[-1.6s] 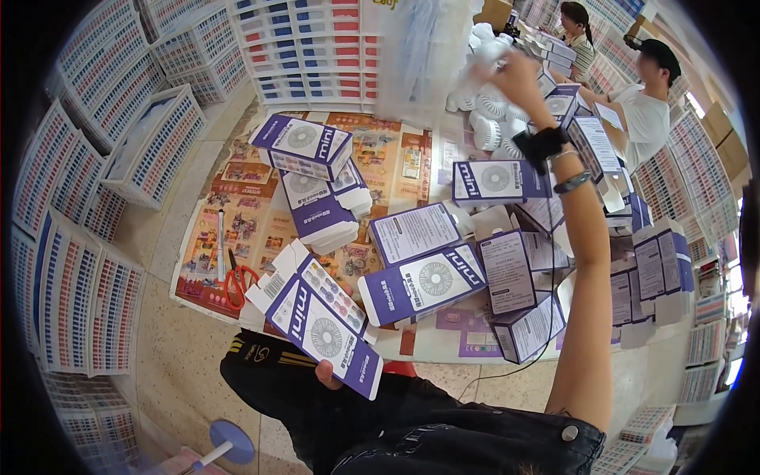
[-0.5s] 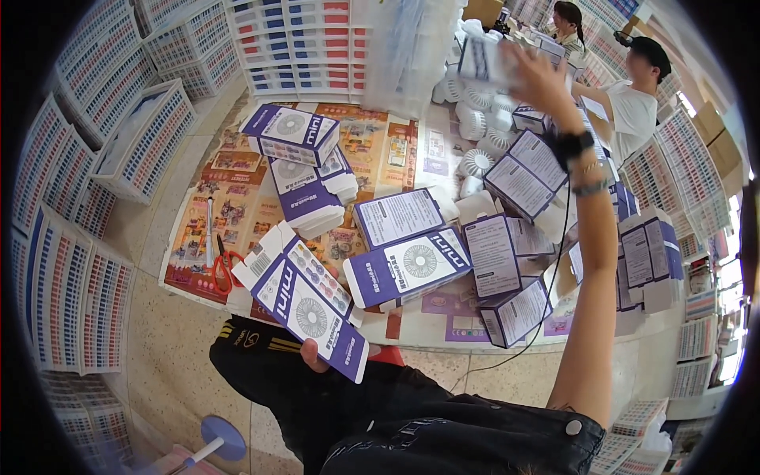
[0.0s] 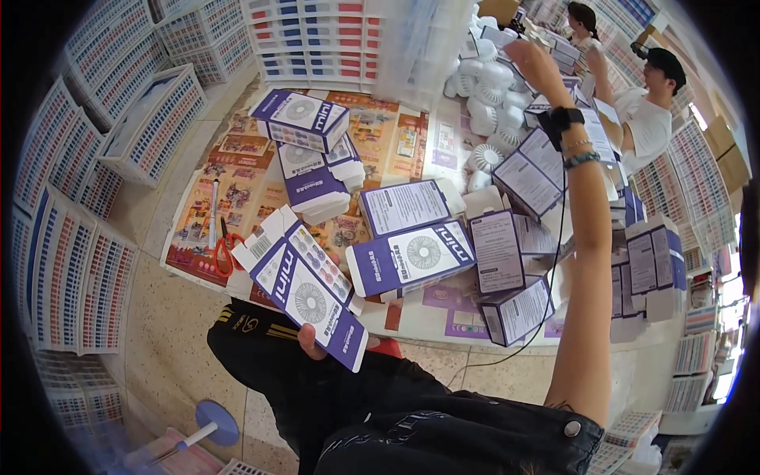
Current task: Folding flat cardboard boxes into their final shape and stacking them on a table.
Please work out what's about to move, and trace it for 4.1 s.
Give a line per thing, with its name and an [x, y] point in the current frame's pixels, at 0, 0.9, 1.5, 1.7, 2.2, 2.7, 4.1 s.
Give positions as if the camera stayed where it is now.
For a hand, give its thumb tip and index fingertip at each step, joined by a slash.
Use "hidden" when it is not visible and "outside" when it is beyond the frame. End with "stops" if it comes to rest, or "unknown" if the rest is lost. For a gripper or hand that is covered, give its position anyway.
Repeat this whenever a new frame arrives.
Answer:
purple and white mini fan box: [303, 287] [307, 284] [304, 289] [302, 291] [327, 317] [363, 307] [349, 299]
purple and white mini fan box: [405, 207] [405, 207] [405, 207] [405, 207] [400, 208] [410, 147] hidden
purple and white mini fan box: [412, 256] [412, 256] [412, 256] [412, 256] [412, 256] [412, 256] [558, 11]
small white fan: [479, 182] [464, 173] [536, 30] hidden hidden hidden hidden
left hand: [301, 323]/[281, 266] [303, 317]/[287, 290] [301, 324]/[273, 269] [310, 330]/[271, 280] [360, 350]/[317, 331] [383, 361]/[349, 279] [362, 341]/[345, 270]
right hand: [508, 56]/[507, 50] [479, 177]/[474, 161] [524, 34]/[534, 33] [467, 100]/[455, 77] [420, 234]/[381, 175] [447, 177]/[422, 111] [545, 21]/[555, 11]

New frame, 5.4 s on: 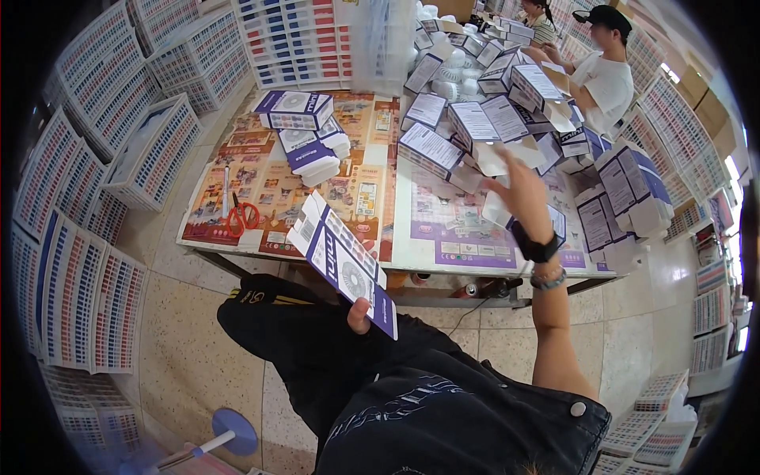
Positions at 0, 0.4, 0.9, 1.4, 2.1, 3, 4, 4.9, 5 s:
purple and white mini fan box: [346, 264] [335, 278] [337, 341] [346, 328] [351, 338] [451, 89] hidden hidden hidden
purple and white mini fan box: [528, 222] [509, 189] [515, 193] stops
purple and white mini fan box: [294, 110] [294, 110] [294, 110] [294, 110] [294, 110] [294, 110] [294, 110] [380, 98] [380, 101]
purple and white mini fan box: hidden hidden hidden hidden hidden hidden [311, 101] [307, 134] [300, 136]
left hand: [361, 300]/[335, 242] [325, 321]/[340, 243] [337, 386]/[337, 272] [364, 367]/[323, 306] [375, 343]/[333, 343] [335, 194]/[313, 158] [313, 126]/[307, 115] [301, 155]/[291, 148] [294, 159]/[285, 150]
right hand: [484, 188]/[499, 149] [527, 210]/[536, 177] [351, 365]/[326, 274] [363, 330]/[348, 303] [363, 326]/[343, 303] [453, 119]/[453, 98] [324, 138]/[324, 99] [401, 96]/[408, 87] [400, 92]/[405, 83]

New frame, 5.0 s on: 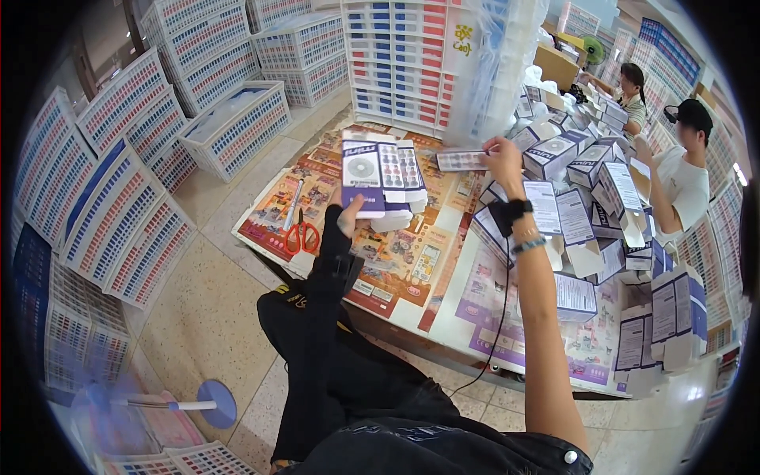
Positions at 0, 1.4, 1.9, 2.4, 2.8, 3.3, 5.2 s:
purple and white mini fan box: [375, 175] [356, 355] [354, 353] [383, 331] [370, 346] [400, 296] hidden
purple and white mini fan box: hidden [377, 186] [377, 186] [377, 186] [377, 186] [377, 186] [366, 345]
left hand: [364, 196]/[357, 183] [348, 399]/[368, 292] [356, 399]/[357, 299] [399, 355]/[363, 334] [389, 367]/[349, 350] [375, 320]/[337, 270] [358, 391]/[363, 300]
right hand: [485, 156]/[492, 148] [373, 372]/[344, 311] [371, 395]/[363, 330] [387, 319]/[386, 265] [392, 330]/[372, 305] [421, 314]/[404, 278] [390, 377]/[382, 342]

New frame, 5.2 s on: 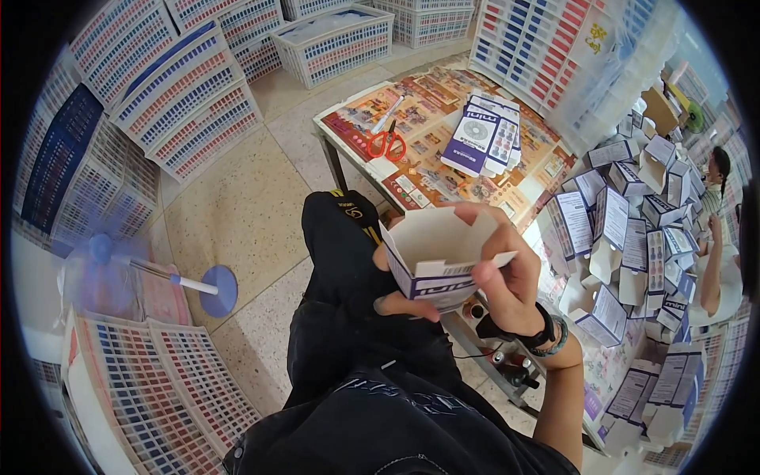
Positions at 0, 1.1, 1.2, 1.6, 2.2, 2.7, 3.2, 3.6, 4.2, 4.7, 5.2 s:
purple and white mini fan box: [439, 258] [427, 277] [427, 278] [476, 238] [684, 176] [623, 204] stops
purple and white mini fan box: [481, 138] [481, 138] [481, 138] [481, 138] [483, 134] [469, 164] [376, 281] [378, 263] [400, 265] [419, 228] [685, 158]
left hand: [413, 303]/[445, 218] [431, 318]/[395, 274] [427, 318]/[385, 266] [452, 271]/[450, 207] [492, 180]/[468, 129] [440, 215]/[412, 135] [393, 323]/[403, 223] [388, 316]/[381, 225] [410, 297]/[373, 272] [422, 270]/[375, 208] [489, 171]/[476, 130]
right hand: [468, 291]/[469, 253] [452, 333]/[431, 267] [445, 323]/[427, 266] [489, 266]/[489, 221] [671, 187]/[682, 186] [546, 165]/[566, 119] [405, 267]/[408, 206] [390, 286]/[404, 261] [425, 242]/[409, 201] [431, 266]/[417, 213] [674, 176]/[690, 181]

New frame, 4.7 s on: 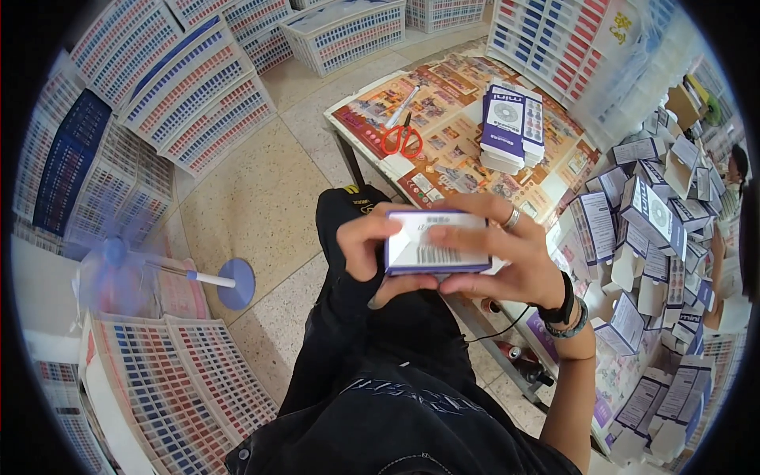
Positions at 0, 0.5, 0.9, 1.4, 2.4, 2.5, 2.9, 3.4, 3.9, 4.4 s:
purple and white mini fan box: [437, 242] [712, 166] hidden hidden hidden hidden hidden hidden hidden hidden
purple and white mini fan box: [513, 122] [513, 121] [503, 112] [406, 260] [421, 255] [419, 257] [398, 269] [434, 246] [725, 162] hidden
purple and white mini fan box: hidden hidden hidden [505, 121] [505, 121] [505, 121] [505, 121] [505, 121] [513, 118] [505, 140]
left hand: [439, 284]/[390, 222] [512, 168]/[498, 123] [475, 144]/[465, 109] [393, 264]/[439, 210] [434, 295]/[403, 250] [430, 293]/[397, 259] [423, 302]/[370, 263] [433, 294]/[396, 242] [509, 191]/[524, 140] [474, 193]/[489, 167]
right hand: [449, 285]/[435, 232] [700, 185]/[716, 192] [575, 126]/[581, 107] [421, 265]/[449, 158] [446, 246]/[458, 176] [448, 246]/[453, 176] [441, 302]/[425, 246] [450, 294]/[438, 246] [713, 178]/[729, 193] [574, 138]/[576, 131]

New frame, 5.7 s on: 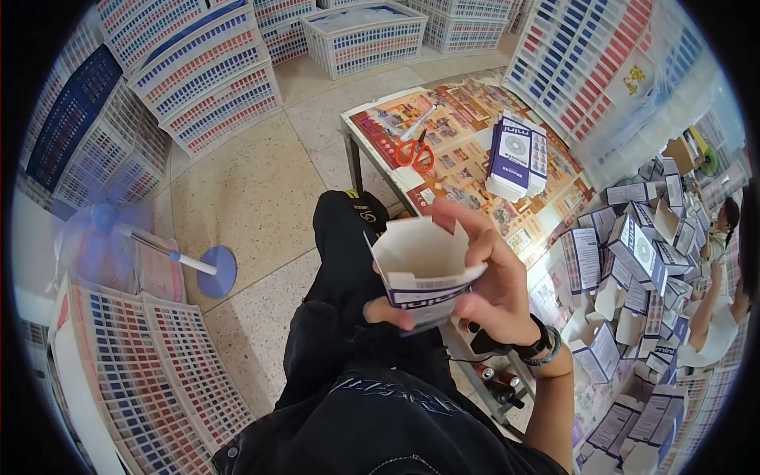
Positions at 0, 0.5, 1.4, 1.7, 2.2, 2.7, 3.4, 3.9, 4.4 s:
purple and white mini fan box: [425, 271] [440, 271] [636, 225] [633, 197] [700, 200] [689, 191] hidden hidden hidden
purple and white mini fan box: [520, 153] [520, 153] [520, 153] [517, 145] [508, 139] [469, 205] [465, 257] [462, 253] [454, 267]
left hand: [410, 322]/[436, 225] [436, 307]/[415, 279] [489, 217]/[498, 185] [518, 174]/[506, 134] [481, 163]/[476, 143] [448, 276]/[451, 212] [433, 327]/[468, 224] [452, 294]/[431, 246] [433, 284]/[425, 274]
right hand: [445, 314]/[462, 264] [487, 243]/[473, 193] [670, 270]/[695, 244] [616, 220]/[642, 194] [682, 228]/[702, 271] [581, 190]/[599, 147] [469, 248]/[482, 218] [475, 265]/[488, 201] [461, 264]/[472, 214]

